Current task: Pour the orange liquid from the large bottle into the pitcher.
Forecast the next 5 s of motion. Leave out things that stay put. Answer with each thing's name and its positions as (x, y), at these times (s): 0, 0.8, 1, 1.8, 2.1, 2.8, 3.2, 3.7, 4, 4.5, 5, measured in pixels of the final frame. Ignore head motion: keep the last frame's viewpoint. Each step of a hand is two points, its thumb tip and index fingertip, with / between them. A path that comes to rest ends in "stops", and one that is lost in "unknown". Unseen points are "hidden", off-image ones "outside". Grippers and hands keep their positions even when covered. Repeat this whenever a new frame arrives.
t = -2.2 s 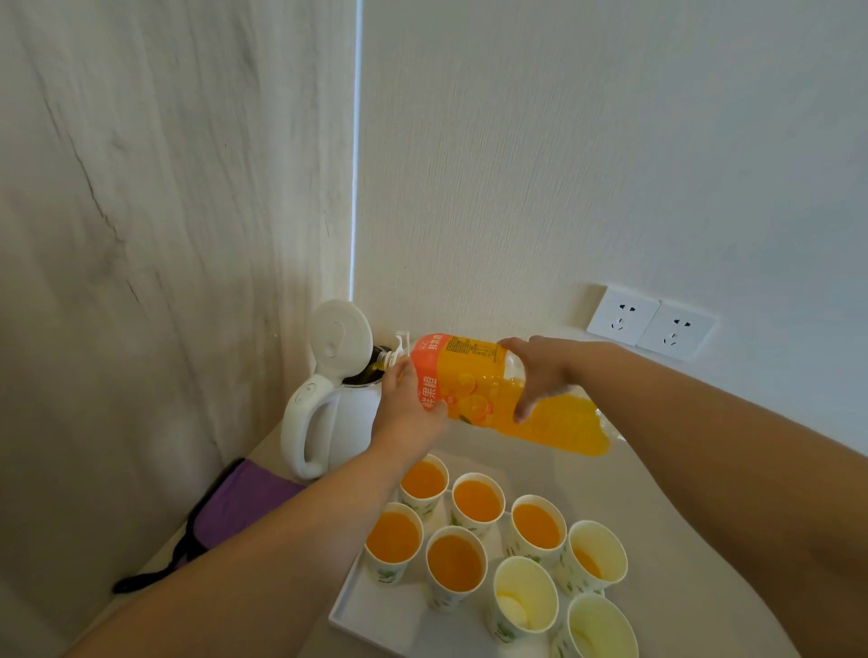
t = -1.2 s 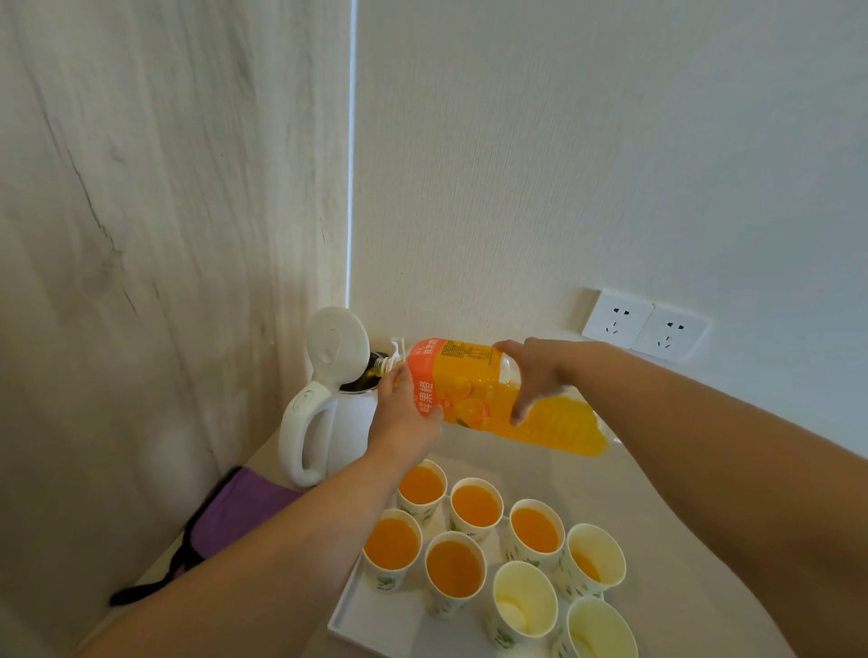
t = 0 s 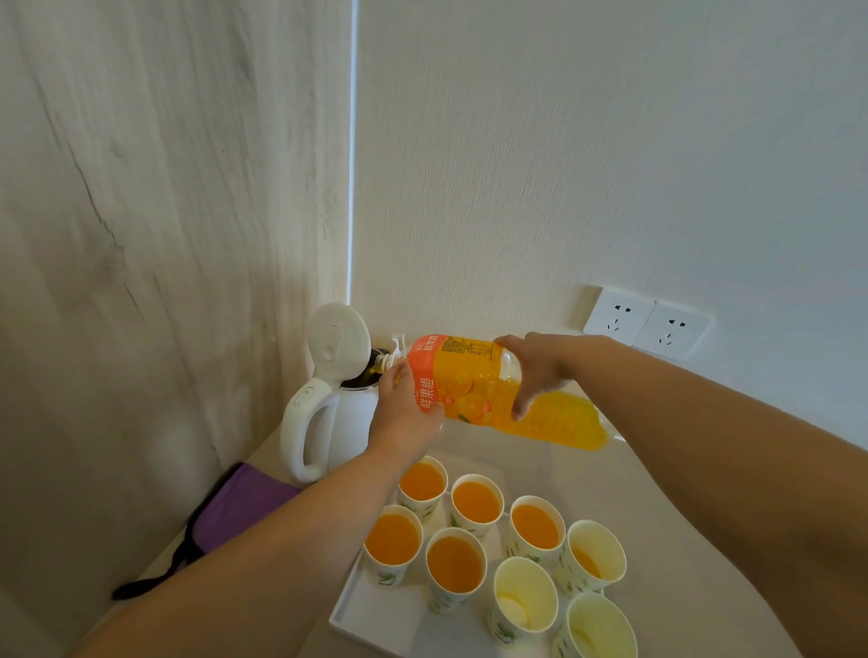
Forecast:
large orange juice bottle: (494, 391) (494, 389) (494, 388) (494, 387) (493, 387) (493, 387) (493, 398) (500, 368) (503, 346) (465, 310) (428, 288)
left hand: (442, 393)/(409, 350) (445, 391)/(413, 351) (447, 390)/(412, 350) (444, 390)/(411, 348) (443, 391)/(412, 349) (446, 388)/(411, 349) (440, 393)/(410, 350) (460, 353)/(436, 297) (493, 347)/(442, 299) (480, 291)/(441, 268) (446, 277)/(398, 249)
right hand: (508, 418)/(492, 339) (508, 418)/(492, 336) (509, 417)/(493, 336) (509, 417)/(493, 334) (509, 418)/(494, 334) (508, 415)/(493, 333) (506, 428)/(497, 343) (503, 407)/(514, 334) (505, 384)/(519, 328) (501, 328)/(501, 318) (445, 433)/(437, 405)

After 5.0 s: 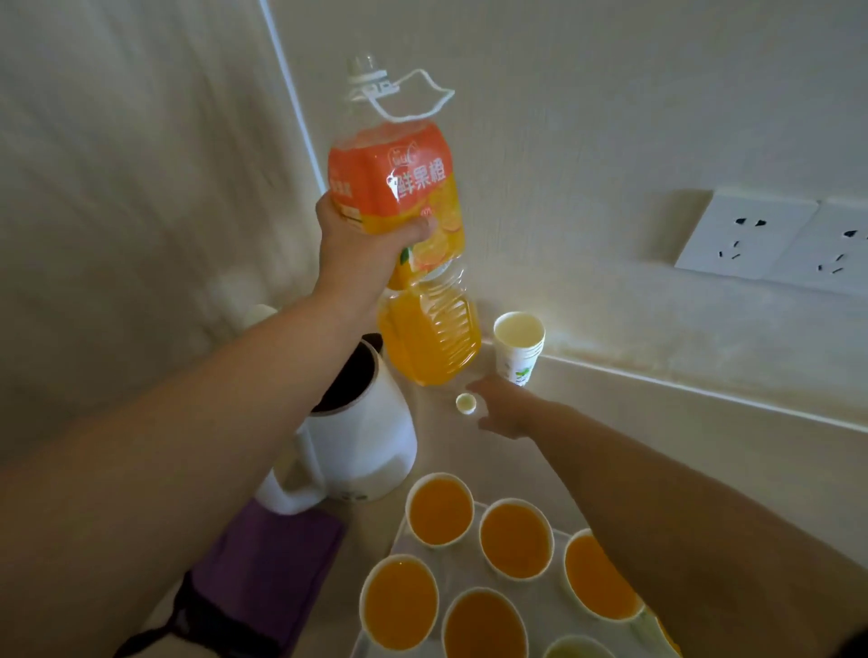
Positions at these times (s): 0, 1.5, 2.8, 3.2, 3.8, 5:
large orange juice bottle: (412, 244) (491, 372) (494, 402) (509, 380) (503, 385) (499, 375)
white bottle cap: (467, 403) (626, 190) (611, 208) (659, 151) hidden (562, 162)
left hand: (433, 226)/(359, 190) (542, 399)/(488, 264) (543, 421)/(492, 287) (565, 392)/(501, 245) (564, 407)/(504, 237) (538, 396)/(483, 258)
right hand: (478, 420)/(467, 380) (613, 248)/(570, 156) (550, 228)/(577, 199) (563, 139)/(652, 166) (571, 100)/(654, 144) (513, 143)/(606, 187)

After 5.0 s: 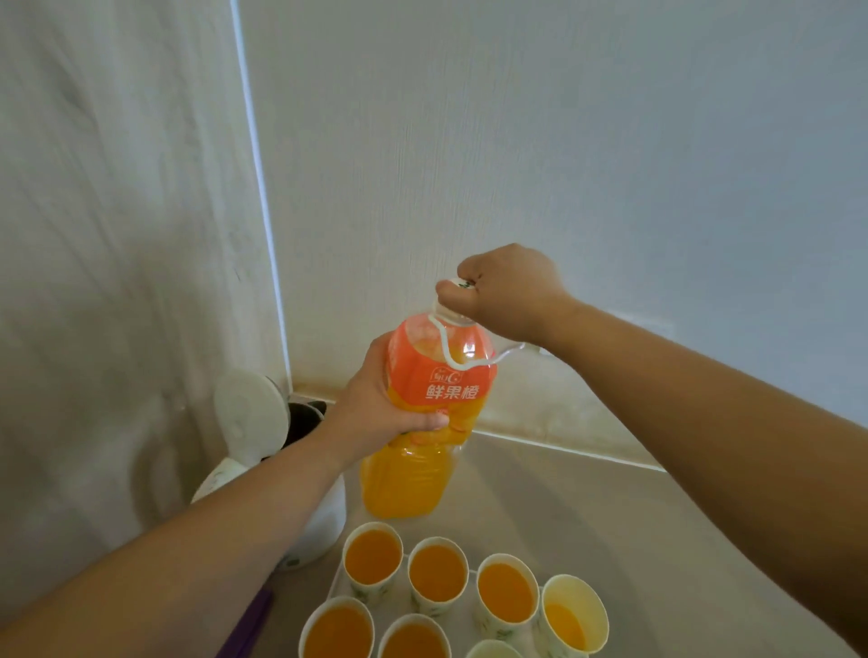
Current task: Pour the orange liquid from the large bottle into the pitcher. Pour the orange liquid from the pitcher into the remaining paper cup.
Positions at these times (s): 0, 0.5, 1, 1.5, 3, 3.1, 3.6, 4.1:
large orange juice bottle: (427, 414) (402, 345) (355, 332) (305, 359) (291, 352) stops
white kettle pitcher with hinged lid: (298, 495) (298, 495) (298, 495) (298, 495) (298, 495) (290, 490) (300, 488) (303, 470)
white bottle cap: (461, 285) (413, 238) (366, 235) (313, 289) (285, 278) stops
left hand: (453, 420)/(417, 335) (434, 348)/(354, 300) (373, 313)/(342, 304) (274, 352)/(294, 338) (241, 358)/(249, 366) (229, 380)/(237, 384) (256, 472)/(246, 465) (210, 531)/(222, 502)
right hand: (436, 273)/(483, 298) (372, 254)/(403, 241) (334, 240)/(351, 228) (287, 293)/(304, 282) (274, 327)/(271, 319) (245, 355)/(244, 338) (278, 432)/(296, 390) (219, 495)/(236, 513)

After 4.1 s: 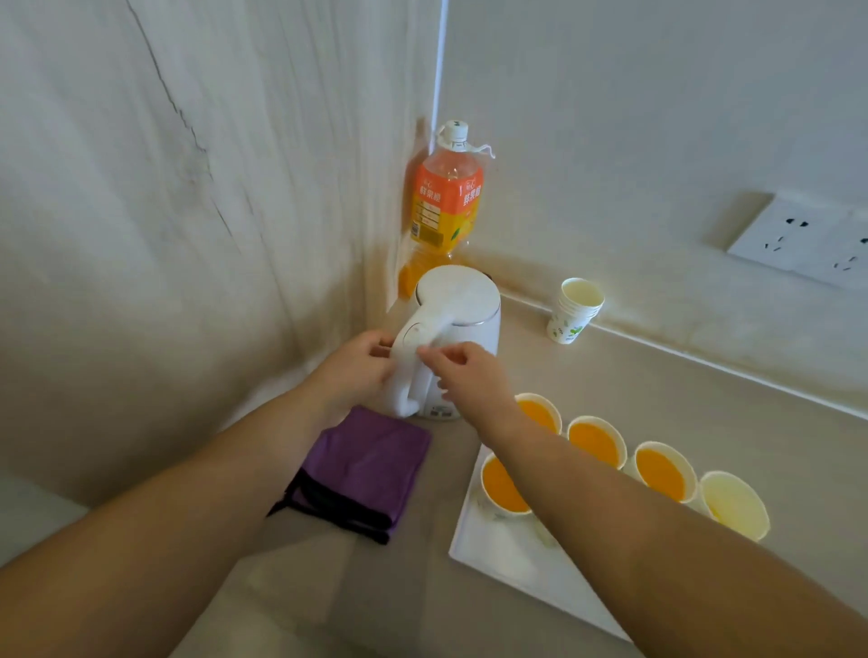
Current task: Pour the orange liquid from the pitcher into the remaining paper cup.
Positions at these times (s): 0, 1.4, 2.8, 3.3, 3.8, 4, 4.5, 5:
white kettle pitcher with hinged lid: (452, 339) (552, 312) outside outside outside outside outside outside
left hand: (415, 375)/(414, 352) (539, 222)/(560, 153) outside outside outside outside outside outside
right hand: (419, 345)/(428, 365) (658, 286)/(676, 304) outside outside outside outside outside outside

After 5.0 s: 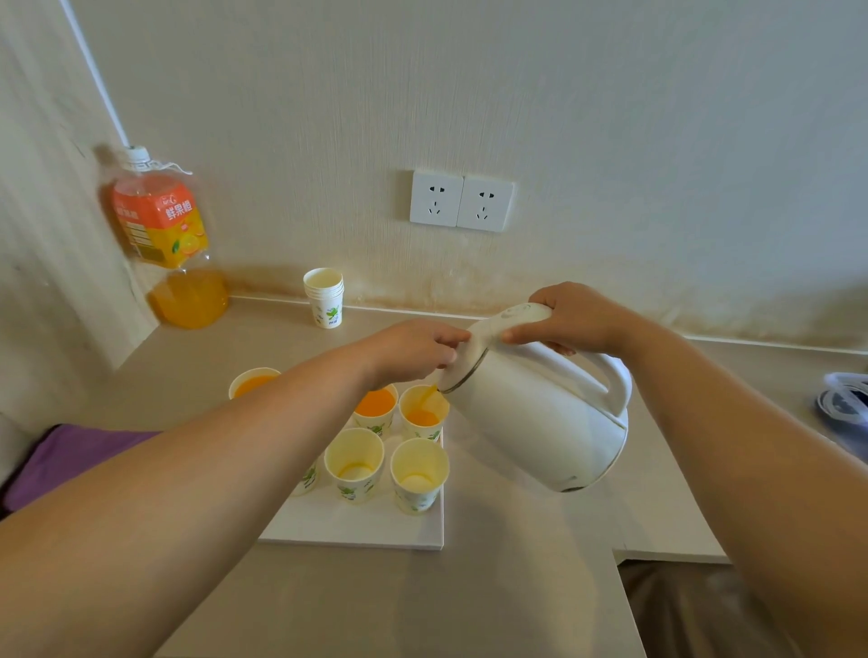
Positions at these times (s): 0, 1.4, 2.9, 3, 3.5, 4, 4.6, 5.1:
white kettle pitcher with hinged lid: (537, 402) (542, 404) (547, 397) (547, 398) (547, 399) (541, 400) (531, 417) (542, 455)
left hand: (454, 355)/(476, 334) (453, 356)/(479, 333) (462, 349)/(486, 329) (463, 351)/(485, 332) (465, 350)/(485, 331) (462, 351)/(480, 332) (464, 357)/(483, 334) (455, 399)/(473, 379)
right hand: (500, 337)/(538, 336) (500, 335)/(532, 337) (501, 330)/(533, 330) (501, 330)/(533, 331) (501, 330)/(534, 330) (497, 331)/(529, 332) (531, 351)/(556, 352) (526, 381)/(554, 383)

